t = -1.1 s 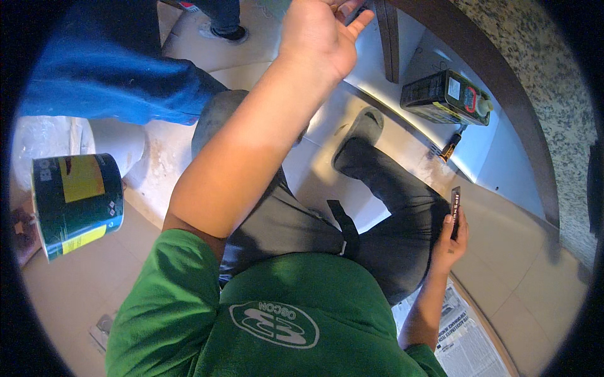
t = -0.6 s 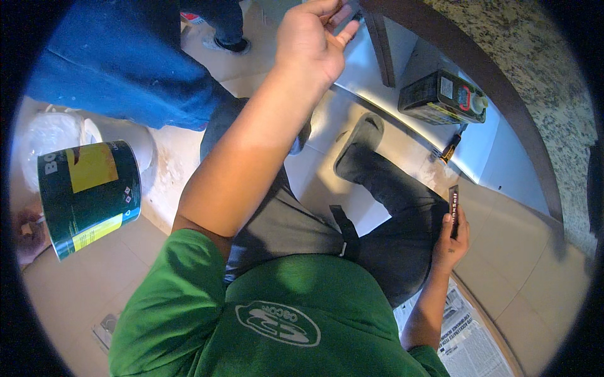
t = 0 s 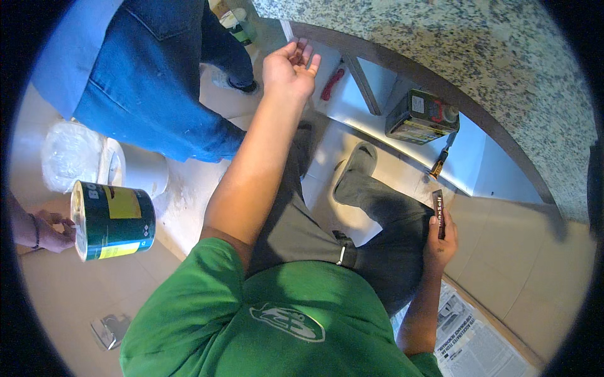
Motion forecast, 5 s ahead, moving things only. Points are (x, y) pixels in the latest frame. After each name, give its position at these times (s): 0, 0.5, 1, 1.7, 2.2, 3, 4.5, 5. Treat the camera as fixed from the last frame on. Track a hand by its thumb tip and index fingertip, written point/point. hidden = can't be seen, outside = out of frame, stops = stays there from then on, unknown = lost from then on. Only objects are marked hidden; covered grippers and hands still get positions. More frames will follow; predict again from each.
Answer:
black and red Maxsell pack: (439, 214) (439, 212) (438, 213) (369, 106) (341, 77) (349, 69) (343, 71) (341, 69)
left hand: (291, 43)/(298, 39) (294, 43)/(300, 38) (303, 44)/(309, 41) (367, 104)/(377, 109) (335, 64)/(343, 76) (342, 66)/(342, 69) (334, 58)/(335, 69) (333, 58)/(335, 72)
right hand: (435, 219)/(445, 210) (434, 219)/(444, 210) (433, 219)/(443, 210) (368, 120)/(382, 107) (368, 78)/(356, 83) (361, 70)/(354, 75) (356, 71)/(351, 76) (354, 67)/(349, 73)

